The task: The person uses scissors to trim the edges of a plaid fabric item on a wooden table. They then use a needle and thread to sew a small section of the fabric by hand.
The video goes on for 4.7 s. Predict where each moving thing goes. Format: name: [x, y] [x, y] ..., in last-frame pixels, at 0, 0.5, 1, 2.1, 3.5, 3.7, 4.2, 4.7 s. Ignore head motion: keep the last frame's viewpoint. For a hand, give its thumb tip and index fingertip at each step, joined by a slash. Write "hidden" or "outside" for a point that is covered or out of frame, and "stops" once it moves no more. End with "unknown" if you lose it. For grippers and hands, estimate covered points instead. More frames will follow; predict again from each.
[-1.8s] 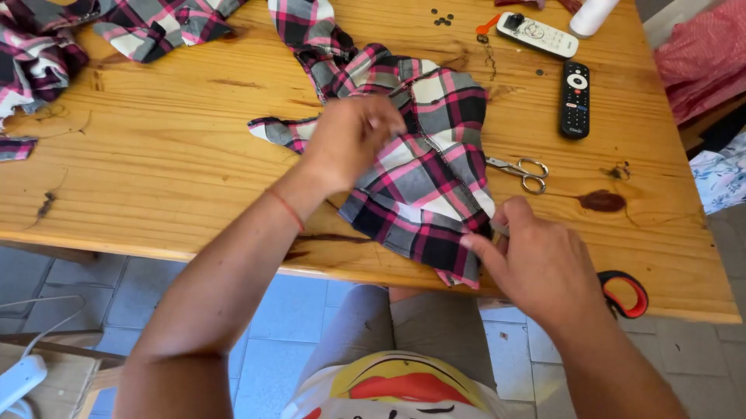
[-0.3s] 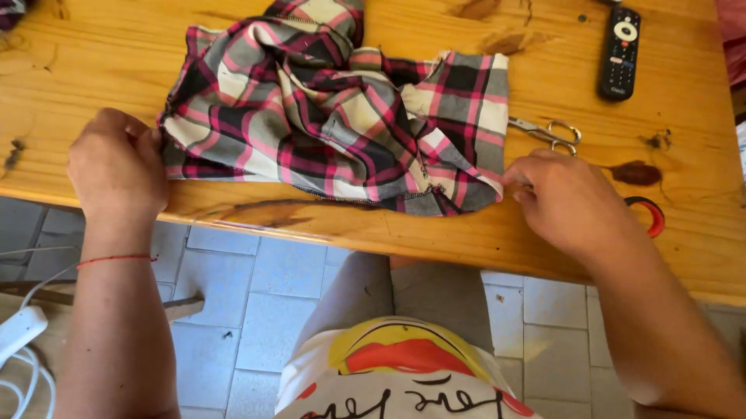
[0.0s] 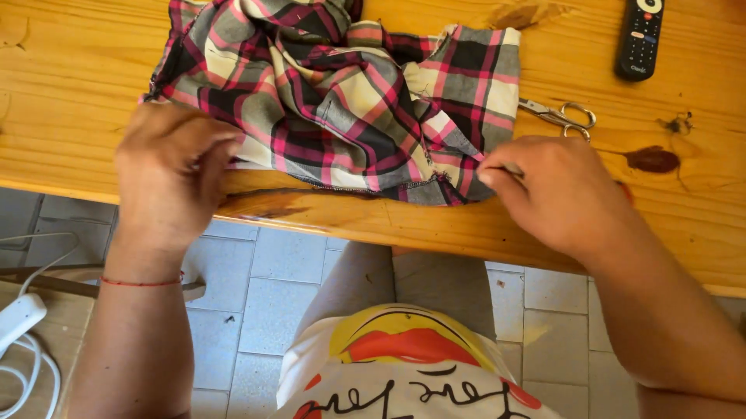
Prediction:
pink and black plaid fabric garment: [338, 105] [317, 112] [355, 105] [347, 87] [338, 109] [338, 110] [354, 104] [349, 106]
large scissors with black and red handles: [624, 191] [553, 229] [595, 231] [585, 221] [543, 150] [541, 148] [545, 141] [549, 134]
left hand: [232, 133]/[235, 140] [147, 156]/[160, 137] [205, 138]/[182, 143] [186, 147]/[170, 128] [102, 133]/[114, 135] [103, 148]/[122, 138] [132, 138]/[151, 158] [143, 135]/[163, 150]
right hand: [485, 172]/[482, 172] [451, 161]/[466, 160] [526, 156]/[516, 134] [523, 141]/[526, 131] [508, 153]/[508, 156] [510, 152]/[513, 155] [521, 139]/[525, 144] [509, 148]/[512, 149]

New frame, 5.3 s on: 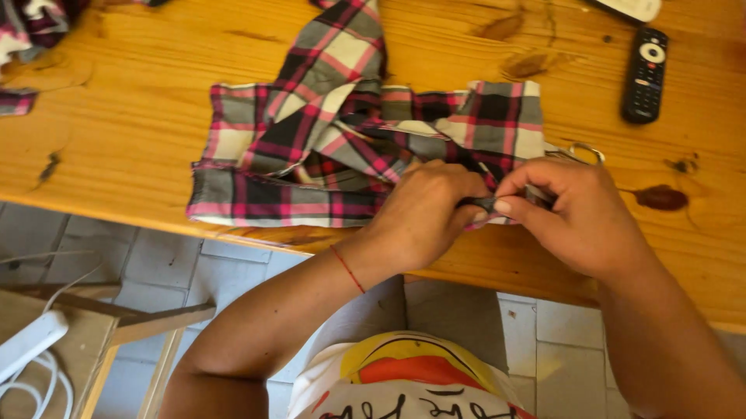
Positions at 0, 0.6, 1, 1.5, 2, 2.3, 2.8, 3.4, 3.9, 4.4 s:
pink and black plaid fabric garment: [361, 140] [384, 136] [382, 140] [381, 138] [380, 143] [377, 137] [362, 137] [362, 137] [362, 137] [372, 140]
large scissors with black and red handles: [540, 196] [534, 182] [544, 181] [536, 186] [576, 242] [644, 134] [523, 153] [518, 178] [520, 167] [600, 105]
left hand: [482, 213]/[480, 213] [489, 193]/[484, 202] [483, 191]/[481, 196] [468, 183]/[479, 185] [486, 197]/[485, 196] [469, 190]/[471, 195] [542, 174]/[502, 179] [515, 186]/[531, 182] [518, 160]/[531, 152] [502, 189]/[471, 154]
right hand: [500, 203]/[502, 199] [500, 189]/[495, 186] [500, 185]/[489, 159] [498, 186]/[500, 190] [549, 161]/[545, 144] [688, 89]/[707, 64] [588, 117]/[571, 71] [550, 204]/[508, 208] [592, 198]/[528, 212] [545, 197]/[547, 168]

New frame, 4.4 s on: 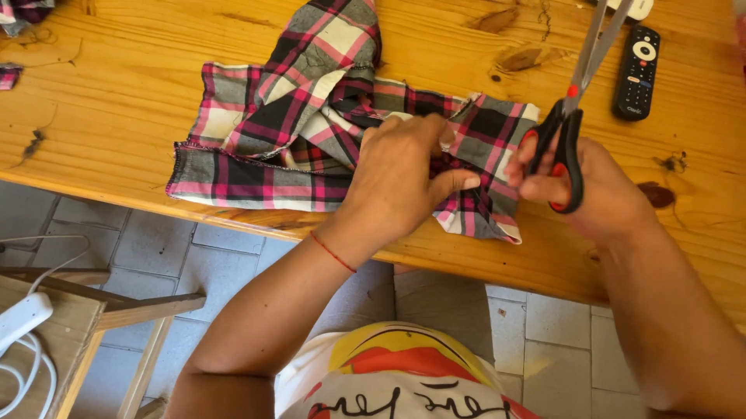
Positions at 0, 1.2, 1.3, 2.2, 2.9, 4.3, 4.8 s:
large scissors with black and red handles: [571, 99] [522, 116] [521, 115] [514, 190] [512, 196] stops
left hand: [477, 180]/[447, 146] [459, 187]/[462, 174] [454, 178]/[457, 169] [454, 185]/[454, 176] [454, 196]/[457, 181] [447, 194]/[455, 183] [448, 195]/[457, 185]
right hand: [520, 190]/[523, 161] [457, 193]/[472, 170] [454, 192]/[471, 169] [528, 245]/[563, 217] [522, 237]/[570, 218] [525, 244]/[561, 222] [523, 242]/[567, 224]

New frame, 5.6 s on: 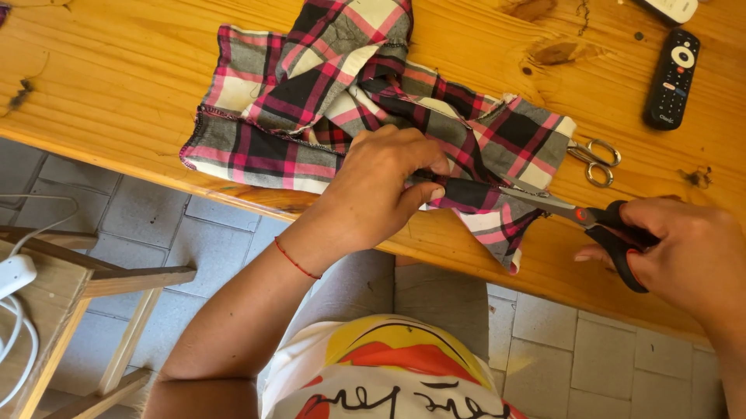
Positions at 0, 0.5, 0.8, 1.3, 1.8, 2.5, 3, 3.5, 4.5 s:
large scissors with black and red handles: [579, 215] [573, 218] [556, 220] [543, 224] [538, 223] [535, 220] [534, 217] stops
left hand: [436, 188]/[444, 178] [442, 173]/[455, 178] [467, 214]/[459, 202] [476, 217]/[465, 204] [479, 209]/[475, 195] [478, 205]/[478, 196] [476, 206]/[477, 196] [473, 204]/[471, 199] [474, 214]/[478, 197]
right hand: [576, 251]/[632, 245] [569, 257]/[627, 250] [558, 261]/[612, 250] [548, 267]/[588, 251] [541, 264]/[585, 250] [538, 261]/[576, 249] [538, 259]/[585, 247] [537, 259]/[578, 248] [532, 256]/[588, 244]

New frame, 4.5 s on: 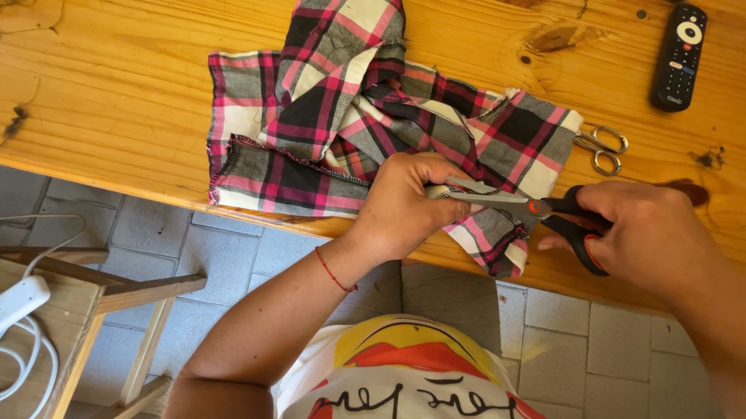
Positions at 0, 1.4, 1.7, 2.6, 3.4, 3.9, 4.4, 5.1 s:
pink and black plaid fabric garment: [378, 122] [379, 124] [383, 126] [397, 134] stops
left hand: [477, 210]/[481, 193] [449, 213]/[439, 183] [461, 203]/[460, 194] [468, 207]/[472, 191] [469, 213]/[466, 203] [463, 207]/[465, 198] [464, 209]/[468, 201] [464, 214]/[471, 200]

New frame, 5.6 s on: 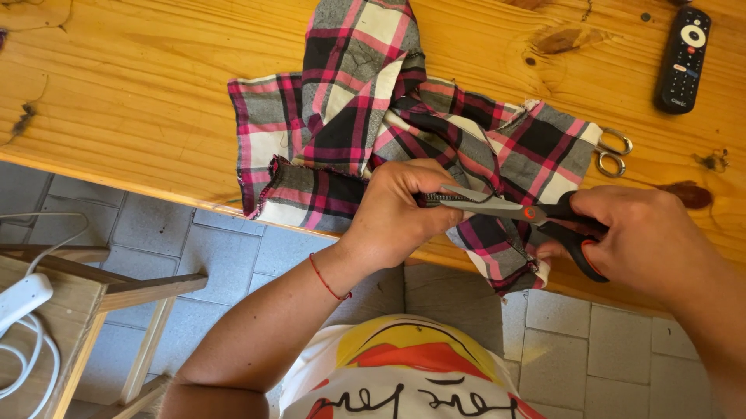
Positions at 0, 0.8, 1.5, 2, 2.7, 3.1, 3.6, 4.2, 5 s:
pink and black plaid fabric garment: [402, 134] [401, 135] [401, 130] [402, 136] [412, 143] stops
left hand: [466, 214]/[473, 202] [462, 212]/[475, 202] [451, 202]/[444, 201] [428, 200]/[432, 190] [457, 214]/[464, 203] [462, 216]/[462, 210] [461, 219]/[468, 208] [458, 214]/[462, 202] [455, 214]/[460, 200]
right hand: [536, 254]/[588, 237] [536, 258]/[585, 237] [546, 256]/[593, 238] [546, 254]/[601, 241] [540, 258]/[593, 245] [541, 259]/[598, 245] [540, 257]/[595, 243] [562, 247]/[599, 241] [543, 252]/[593, 240]

